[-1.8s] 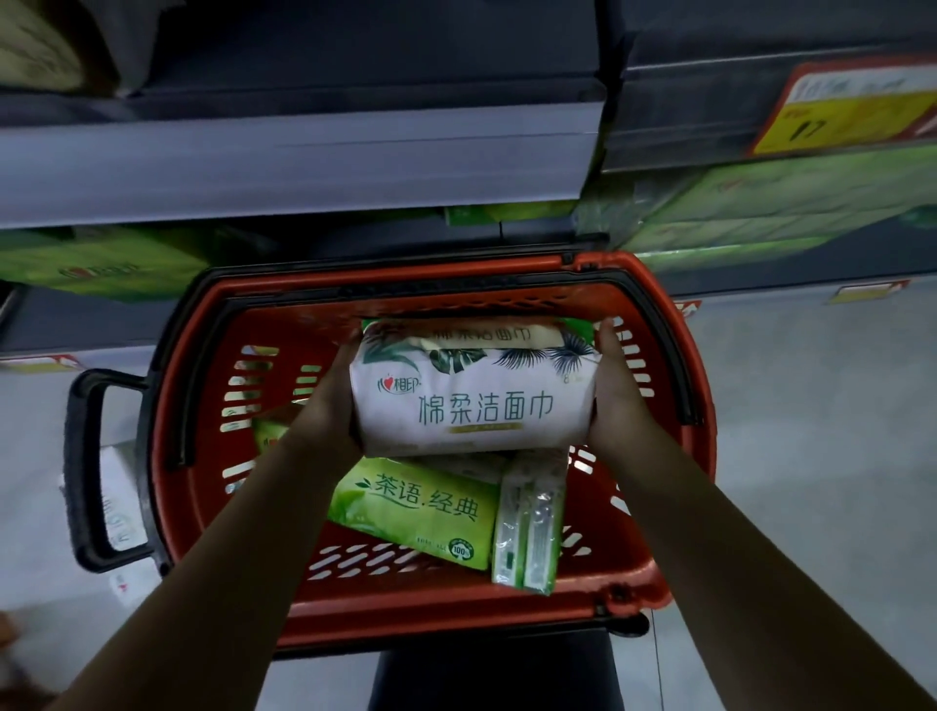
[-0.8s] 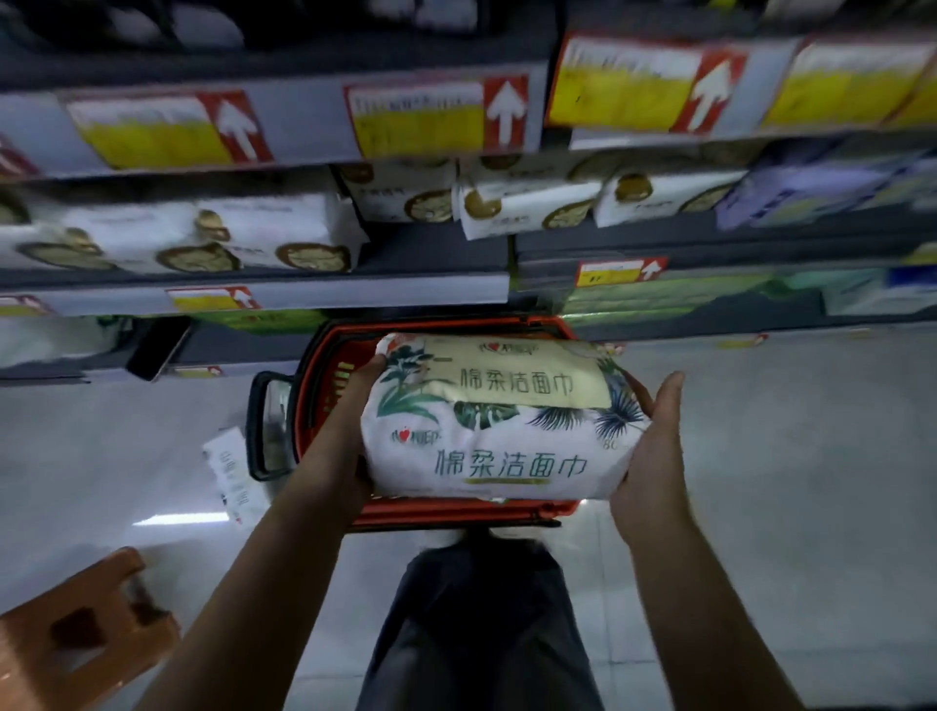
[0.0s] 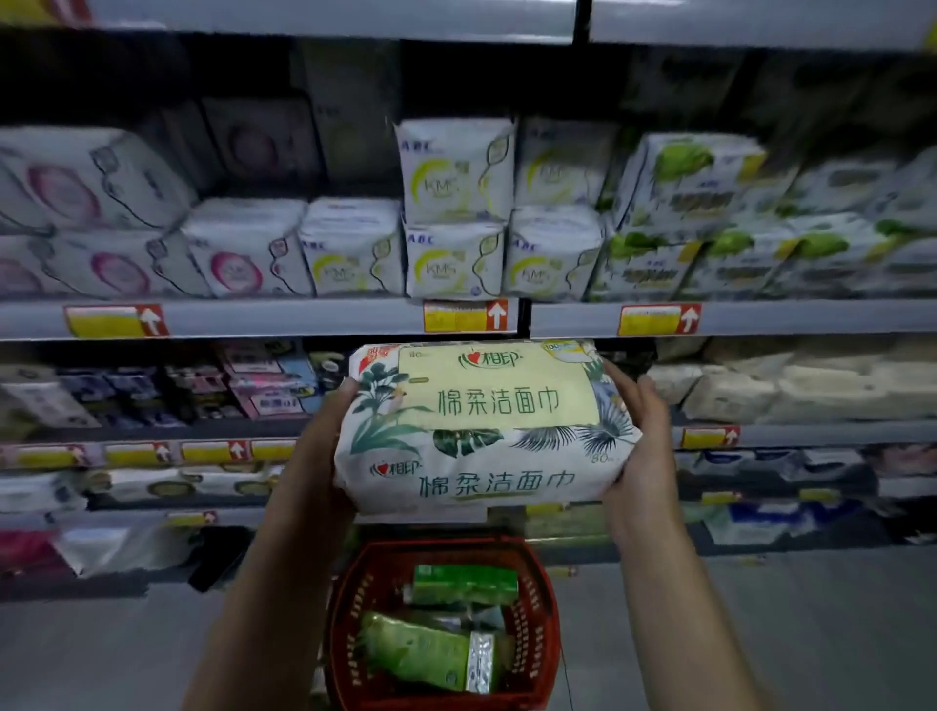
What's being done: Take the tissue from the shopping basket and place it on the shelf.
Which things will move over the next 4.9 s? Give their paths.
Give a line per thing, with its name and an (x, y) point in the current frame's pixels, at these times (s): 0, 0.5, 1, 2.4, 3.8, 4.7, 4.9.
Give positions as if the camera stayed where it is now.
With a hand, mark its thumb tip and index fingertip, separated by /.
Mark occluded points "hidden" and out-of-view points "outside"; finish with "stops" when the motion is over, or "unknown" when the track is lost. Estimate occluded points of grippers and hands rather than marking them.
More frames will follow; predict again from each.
cream leaf-print face towel pack: (483, 428) (519, 368) (563, 378) (618, 354) outside outside outside
left hand: (362, 374)/(409, 386) (355, 315)/(407, 313) (400, 330)/(448, 320) (526, 392)/(457, 317) outside unknown
right hand: (630, 380)/(594, 364) (711, 318)/(667, 290) (798, 326)/(727, 281) (805, 332)/(760, 286) unknown

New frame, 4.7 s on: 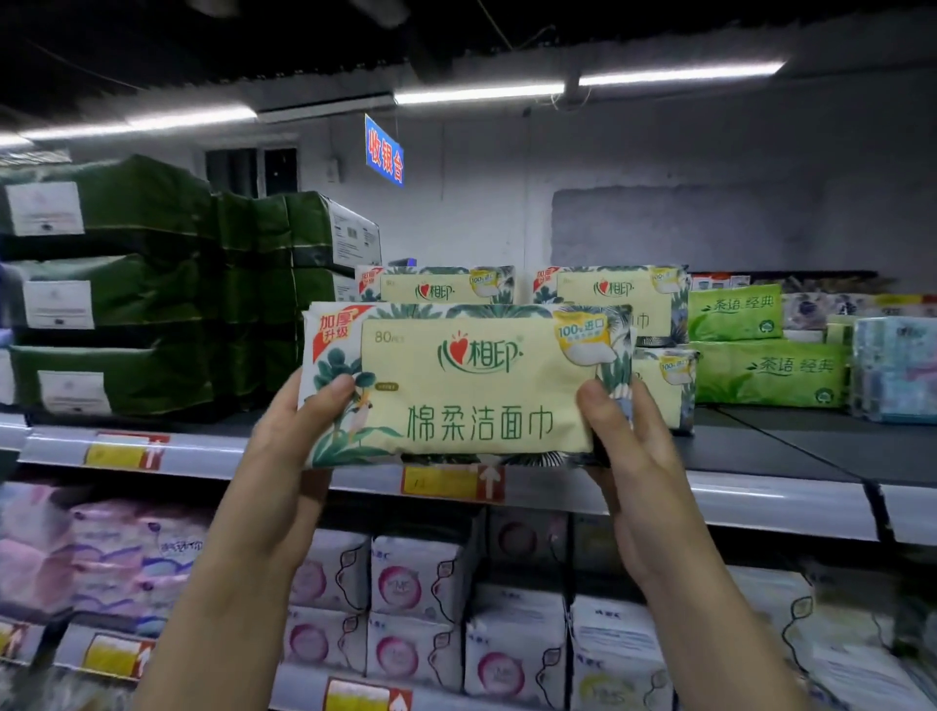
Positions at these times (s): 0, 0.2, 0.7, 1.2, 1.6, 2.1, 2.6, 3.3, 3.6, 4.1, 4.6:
cream leaf-print face towel pack: (468, 384) (451, 332) (429, 304) stops
left hand: (363, 394)/(367, 351) (350, 329)/(360, 316) (340, 297)/(353, 293) (343, 292)/(363, 302) (352, 302)/(366, 310) (354, 334)/(338, 311) (370, 377)/(365, 358) (571, 390)/(588, 384) (685, 461)/(710, 455) (803, 636)/(810, 620) outside
right hand: (573, 383)/(619, 343) (563, 330)/(603, 300) (507, 310)/(533, 298) (488, 304)/(528, 286) (482, 307)/(521, 291) (478, 319)/(530, 289) (559, 339)/(576, 317) (870, 385)/(849, 366) outside outside outside

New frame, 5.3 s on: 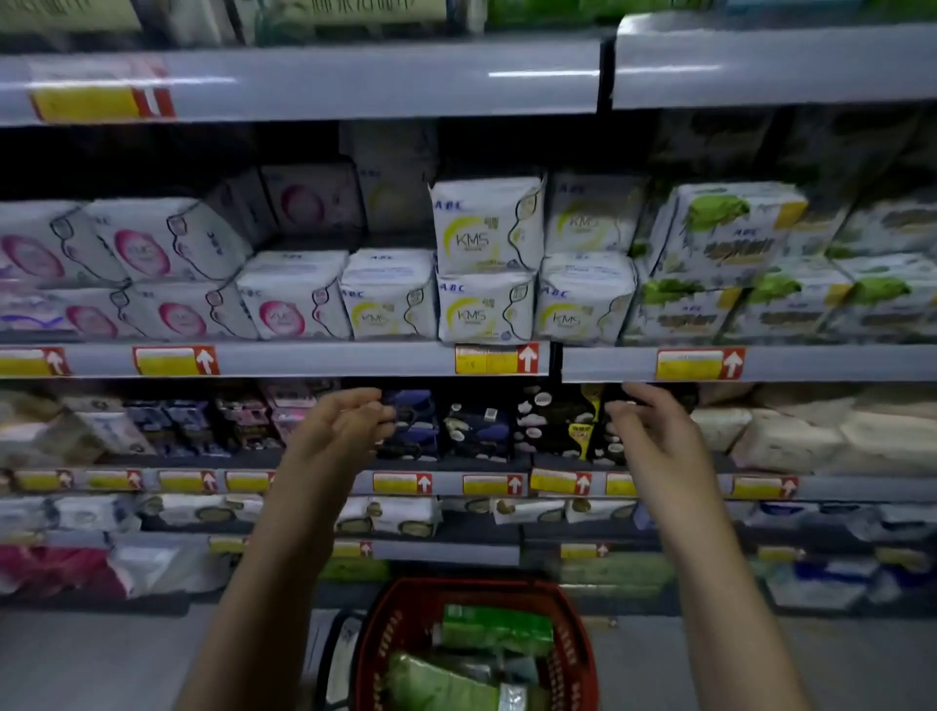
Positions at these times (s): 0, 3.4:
green pocket tissue multipack: (514, 698) (541, 649)
left hand: (397, 404)/(393, 395) (431, 645)/(432, 648)
right hand: (616, 401)/(616, 376) (583, 642)/(590, 630)

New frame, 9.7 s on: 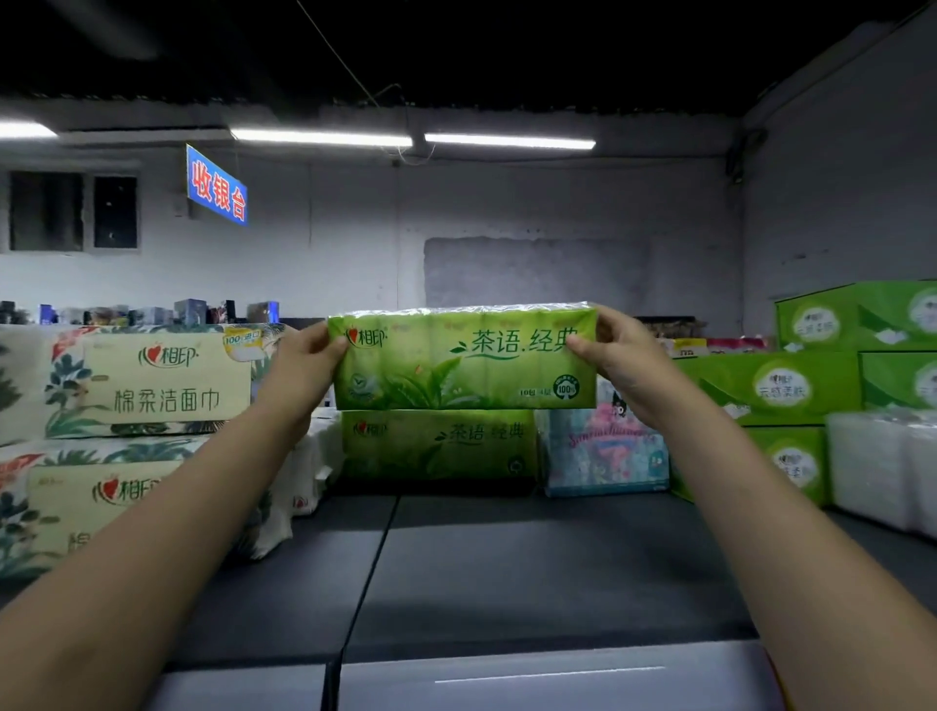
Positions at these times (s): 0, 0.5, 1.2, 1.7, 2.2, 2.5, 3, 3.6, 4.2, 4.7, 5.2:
green pocket tissue multipack: (464, 358) (434, 377) (441, 397) (437, 425) (440, 455) stops
left hand: (342, 340)/(360, 325) (325, 367)/(310, 339) (332, 392)/(320, 355) (328, 416)/(318, 368) (331, 429)/(345, 423) (345, 428)/(356, 403) (388, 450)/(385, 384) (338, 478)/(334, 426) (167, 595)/(212, 539) unknown
right hand: (564, 338)/(559, 317) (516, 367)/(523, 338) (524, 389)/(532, 341) (522, 407)/(518, 369) (525, 433)/(517, 413) (523, 435)/(510, 387) (494, 425)/(493, 370) (478, 339)/(477, 311) (523, 604)/(496, 533) unknown

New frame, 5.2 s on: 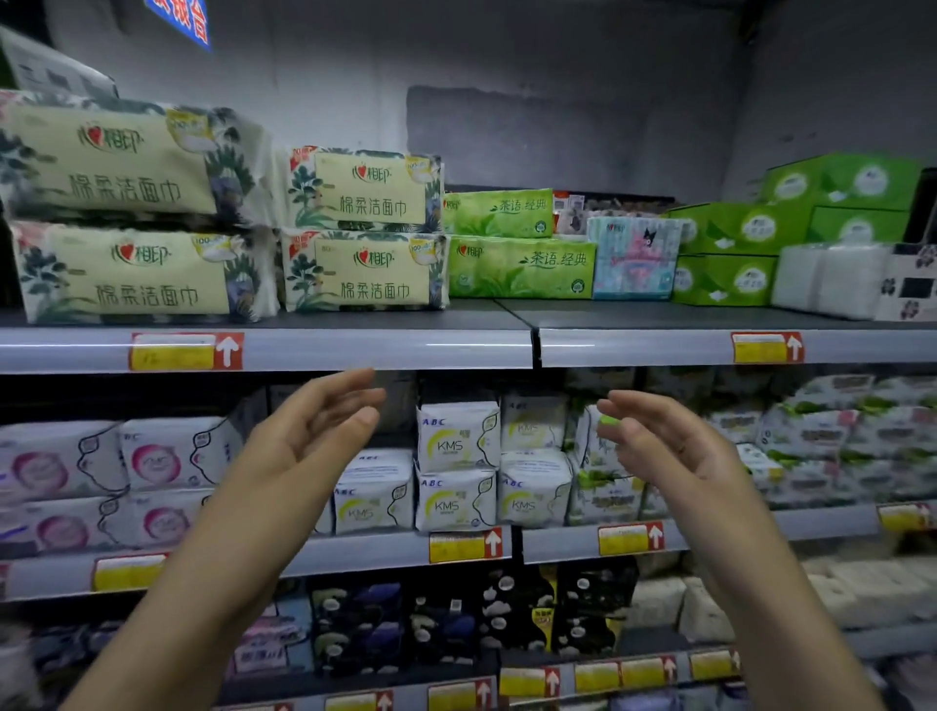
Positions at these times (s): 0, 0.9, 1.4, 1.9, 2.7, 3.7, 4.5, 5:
left hand: (368, 415)/(384, 367) (422, 559)/(423, 524) outside/(403, 699) outside outside outside outside outside
right hand: (631, 429)/(603, 397) (592, 555)/(580, 527) outside/(562, 702) outside outside outside outside outside

